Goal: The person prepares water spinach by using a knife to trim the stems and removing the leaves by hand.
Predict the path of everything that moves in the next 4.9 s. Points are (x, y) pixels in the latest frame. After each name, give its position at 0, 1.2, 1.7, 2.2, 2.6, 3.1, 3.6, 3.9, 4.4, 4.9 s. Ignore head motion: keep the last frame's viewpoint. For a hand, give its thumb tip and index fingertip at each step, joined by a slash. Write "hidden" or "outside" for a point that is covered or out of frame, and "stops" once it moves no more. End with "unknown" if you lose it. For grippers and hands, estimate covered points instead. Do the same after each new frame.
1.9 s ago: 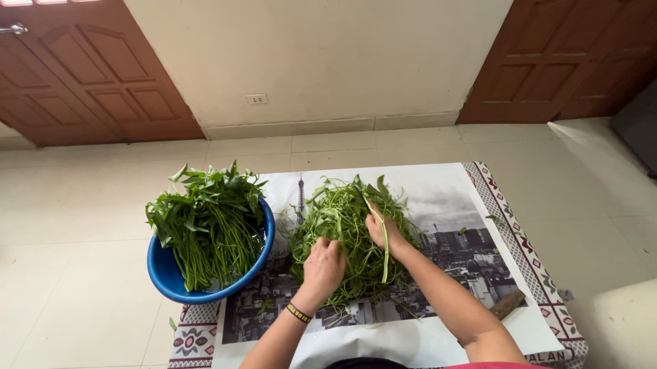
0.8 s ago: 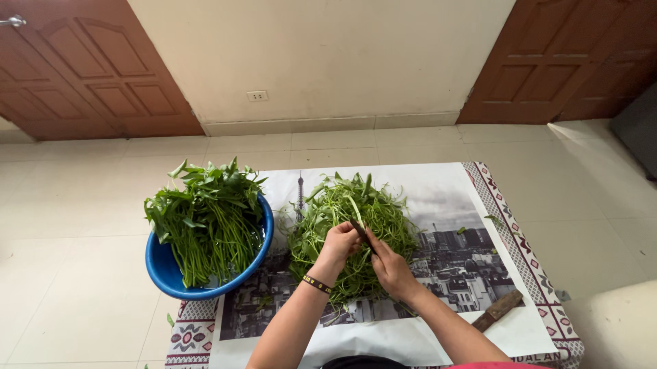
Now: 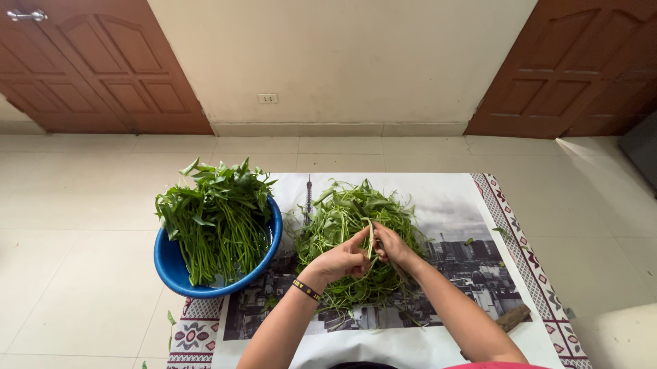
small dark-bladed knife: (382, 244) (372, 233) (370, 231) (373, 216) (388, 228) (349, 249) (358, 247) (360, 241) (350, 247) (355, 238)
water spinach stalk: (371, 238) (366, 220) (366, 218) (374, 216) (352, 224) (338, 242) (352, 273) (350, 275) (338, 288) (338, 270)
left hand: (365, 261)/(370, 228) (363, 238)/(364, 222) (364, 243)/(368, 223) (373, 227)/(372, 215) (350, 217)/(349, 217) (344, 242)/(347, 236) (348, 259)/(346, 230) (348, 267)/(349, 229) (340, 285)/(343, 247) (334, 289)/(337, 243)
right hand: (376, 230)/(368, 220) (376, 241)/(369, 216) (378, 246)/(372, 217) (379, 230)/(374, 205) (389, 224)/(384, 213) (359, 265)/(350, 235) (360, 252)/(353, 227) (363, 238)/(352, 224) (364, 257)/(347, 235) (362, 241)/(345, 229)

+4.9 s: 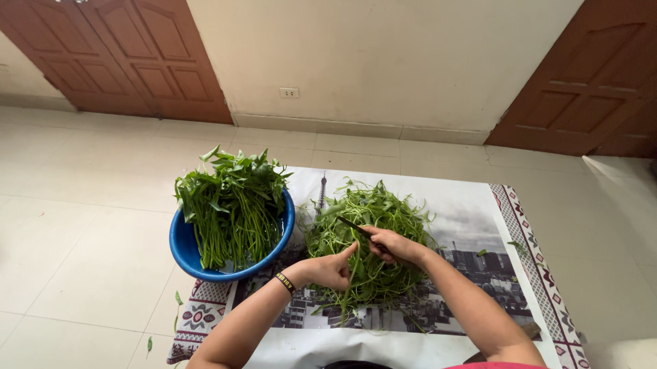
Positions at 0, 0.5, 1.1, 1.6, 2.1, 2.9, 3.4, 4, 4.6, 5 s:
small dark-bladed knife: (368, 237) (358, 240) (362, 239) (366, 232) (393, 233) (384, 245) (382, 235) (393, 232) (409, 201) (374, 245)
water spinach stalk: (348, 268) (345, 247) (347, 235) (354, 221) (372, 216) (371, 219) (373, 223) (374, 220) (371, 219) (363, 220)
left hand: (343, 286)/(349, 241) (347, 243)/(349, 241) (350, 240)/(353, 239) (355, 236)/(363, 227) (363, 235)/(370, 216) (365, 237)/(367, 217) (363, 233)/(370, 217) (368, 223)/(371, 207) (346, 254)/(352, 257) (358, 235)/(362, 234)
right hand: (375, 240)/(358, 227) (368, 247)/(352, 232) (368, 252)/(355, 225) (373, 246)/(364, 217) (389, 228)/(382, 210) (382, 237)/(374, 213) (381, 238)/(377, 213) (394, 225)/(376, 220) (412, 192)/(395, 181) (374, 254)/(369, 226)

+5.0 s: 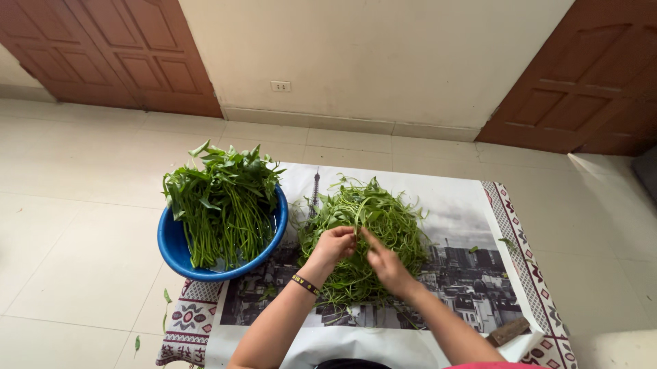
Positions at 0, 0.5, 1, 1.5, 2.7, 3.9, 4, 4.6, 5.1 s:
small dark-bladed knife: (370, 244) (373, 242) (385, 236) (365, 248) (396, 234) (357, 256) (353, 255) (358, 250) (367, 239)
water spinach stalk: (358, 218) (365, 220) (371, 227) (358, 214) hidden hidden hidden hidden hidden
short water spinach stalk: hidden hidden hidden hidden (341, 217) (346, 232) (349, 229) (358, 230) (362, 233)
left hand: (354, 234)/(357, 233) (363, 240)/(366, 232) (368, 250)/(374, 220) (354, 224)/(356, 222) (337, 224)/(337, 215) (339, 221)/(343, 224) (344, 222)/(348, 226) (356, 227)/(359, 230) (359, 246)/(364, 233)
right hand: (370, 254)/(365, 225) (374, 251)/(369, 223) (379, 230)/(376, 215) (370, 264)/(367, 232) (396, 225)/(391, 223) (362, 271)/(354, 239) (363, 271)/(355, 240) (365, 268)/(360, 237) (371, 254)/(369, 227)

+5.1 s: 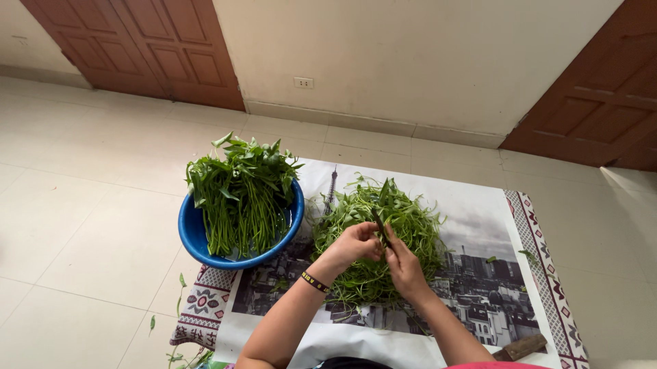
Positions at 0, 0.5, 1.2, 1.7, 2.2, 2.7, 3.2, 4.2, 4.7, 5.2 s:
small dark-bladed knife: (385, 237) (404, 244) (407, 246) (401, 248) (395, 256) (382, 251) (378, 255) (401, 247) (407, 245) (381, 253)
leafy water spinach stalk: hidden hidden (275, 205) (326, 199) (376, 216) (373, 224) (374, 233) (390, 243) (384, 233) (367, 228)
left hand: (376, 243)/(382, 231) (375, 236)/(379, 231) (279, 221)/(278, 222) (353, 224)/(355, 222) (388, 240)/(388, 239) (380, 236)/(383, 239) (374, 241)/(375, 243) (383, 260)/(388, 234) (379, 252)/(382, 232) (374, 239)/(377, 240)
right hand: (388, 252)/(388, 225) (405, 235)/(397, 226) (408, 237)/(405, 225) (403, 247)/(401, 225) (397, 266)/(393, 239) (389, 269)/(388, 239) (386, 269)/(381, 240) (397, 241)/(393, 222) (410, 233)/(395, 230) (385, 271)/(382, 242)

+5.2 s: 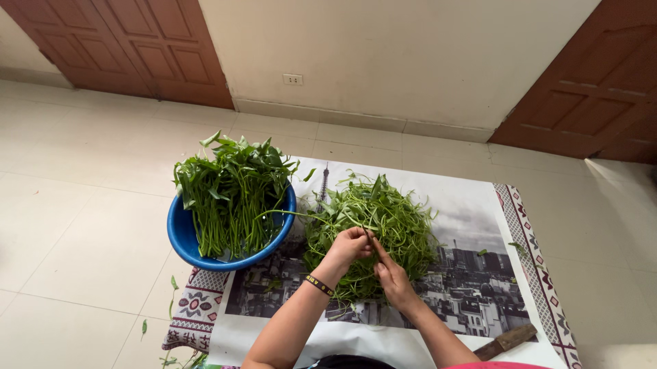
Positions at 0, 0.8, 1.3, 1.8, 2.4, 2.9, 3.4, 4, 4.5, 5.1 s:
small dark-bladed knife: (376, 249) (374, 232) (380, 248) (371, 247) (384, 240) (403, 209) (409, 217) (411, 214) (389, 231) (380, 235)
leafy water spinach stalk: (361, 224) (360, 232) (369, 223) (368, 228) (377, 234) (386, 214) (396, 234) (394, 229) (378, 214) (378, 217)
left hand: (368, 236)/(371, 236) (363, 240)/(364, 243) (364, 231)/(366, 231) (363, 230)/(367, 229) (375, 253)/(376, 226) (374, 226)/(369, 193) (387, 242)/(391, 241) (388, 243)/(389, 245) (373, 222)/(378, 217) (375, 231)/(380, 229)
right hand: (380, 268)/(377, 238) (370, 247)/(374, 218) (380, 257)/(383, 230) (379, 264)/(374, 235) (387, 246)/(380, 221) (401, 222)/(403, 196) (395, 221)/(398, 199) (398, 211)/(403, 194) (389, 239)/(389, 213) (385, 251)/(382, 224)

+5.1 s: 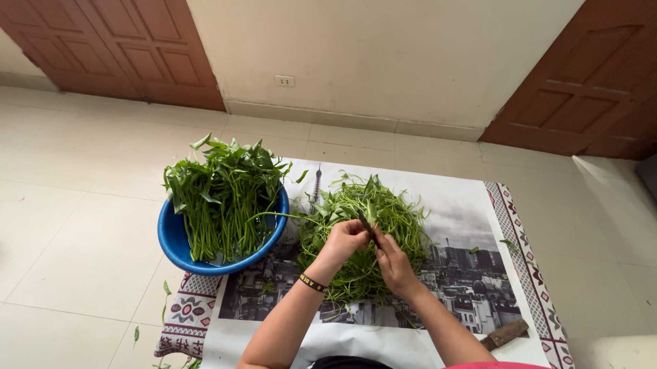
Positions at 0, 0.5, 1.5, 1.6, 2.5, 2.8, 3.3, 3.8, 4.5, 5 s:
small dark-bladed knife: (373, 236) (384, 239) (416, 237) (420, 238) (364, 253) (369, 251) (384, 243) (391, 249) (360, 249) (373, 238)
long thin water spinach stalk: (293, 215) (293, 215) (301, 214) (316, 210) (376, 207) (375, 220) (376, 236) (381, 240) (357, 227) (365, 230)
left hand: (369, 232)/(373, 230) (374, 258)/(381, 219) (262, 218)/(268, 216) (276, 222)/(281, 219) (364, 227)/(364, 229) (360, 242)/(366, 238) (373, 249)/(373, 229) (374, 258)/(384, 227) (355, 238)/(360, 236) (363, 248)/(361, 226)
right hand: (379, 252)/(375, 225) (387, 242)/(379, 220) (422, 227)/(415, 210) (425, 229)/(414, 213) (375, 273)/(368, 241) (376, 264)/(372, 235) (383, 246)/(382, 225) (387, 229)/(380, 232) (368, 266)/(363, 237) (373, 240)/(369, 220)

